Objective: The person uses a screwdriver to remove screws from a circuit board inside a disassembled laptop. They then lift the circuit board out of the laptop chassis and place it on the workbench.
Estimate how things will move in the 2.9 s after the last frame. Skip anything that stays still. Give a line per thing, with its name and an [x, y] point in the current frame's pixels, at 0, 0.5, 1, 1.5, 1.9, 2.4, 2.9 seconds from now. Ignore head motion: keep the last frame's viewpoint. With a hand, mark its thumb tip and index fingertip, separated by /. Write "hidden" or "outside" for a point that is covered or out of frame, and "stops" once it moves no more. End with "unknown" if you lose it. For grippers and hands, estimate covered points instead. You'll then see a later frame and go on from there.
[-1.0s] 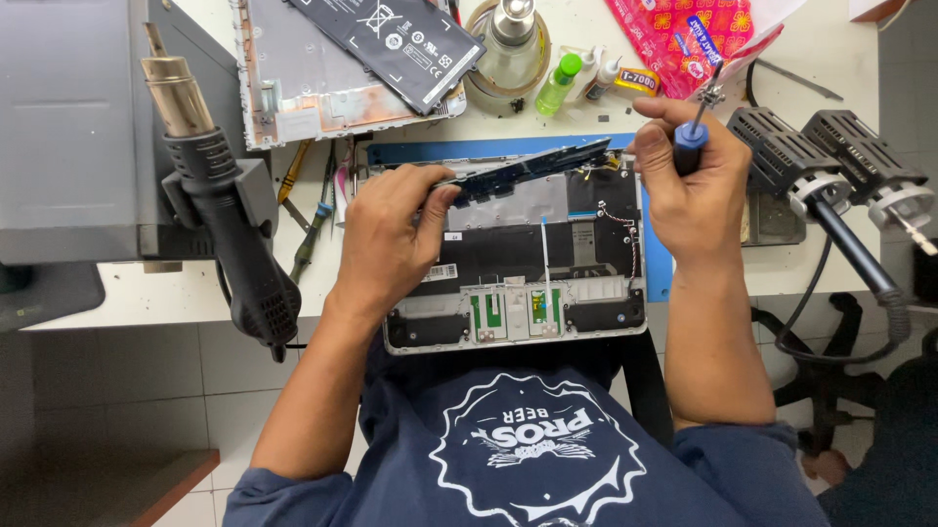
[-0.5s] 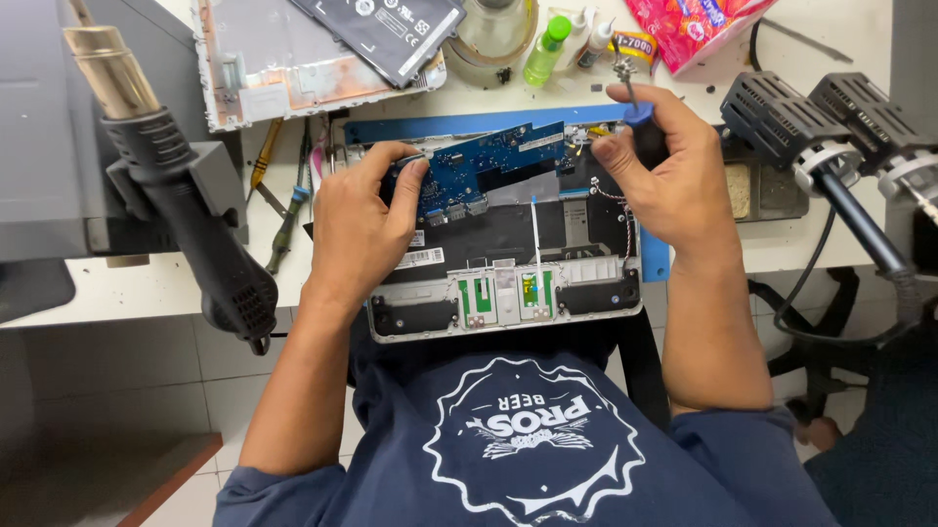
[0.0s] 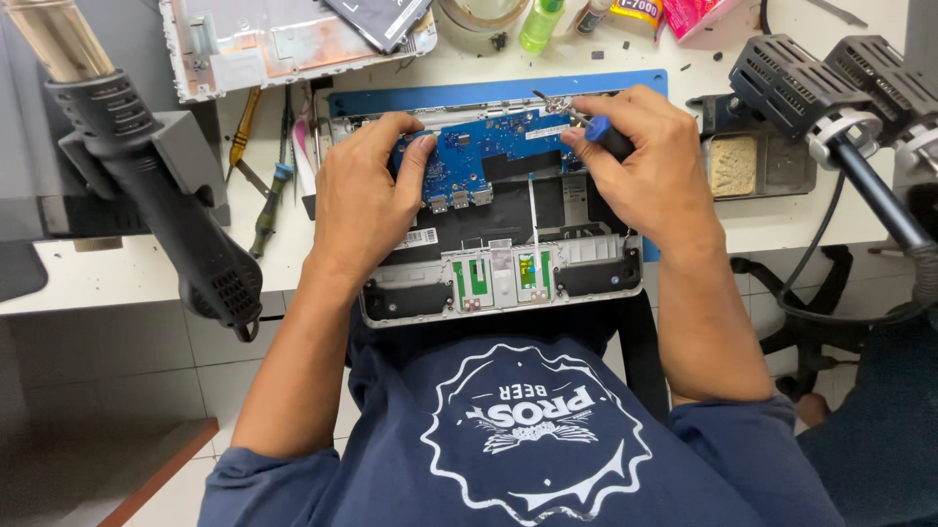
blue circuit board: [490, 151] [489, 151] [482, 174] stops
screwdriver with black and blue handle: [604, 135] [598, 140] [586, 147] [577, 143] [545, 151] [587, 136] [585, 168]
left hand: [428, 139]/[421, 137] [429, 133]/[429, 131] [422, 140]/[433, 146] [421, 153]/[432, 133] [401, 206]/[408, 187] [438, 232]/[431, 228] [465, 237]/[456, 231]
right hand: [566, 131]/[573, 100] [566, 136]/[561, 118] [554, 147]/[551, 140] [550, 149]/[554, 136] [535, 166]/[534, 131] [558, 154]/[584, 108] [566, 145]/[578, 142]

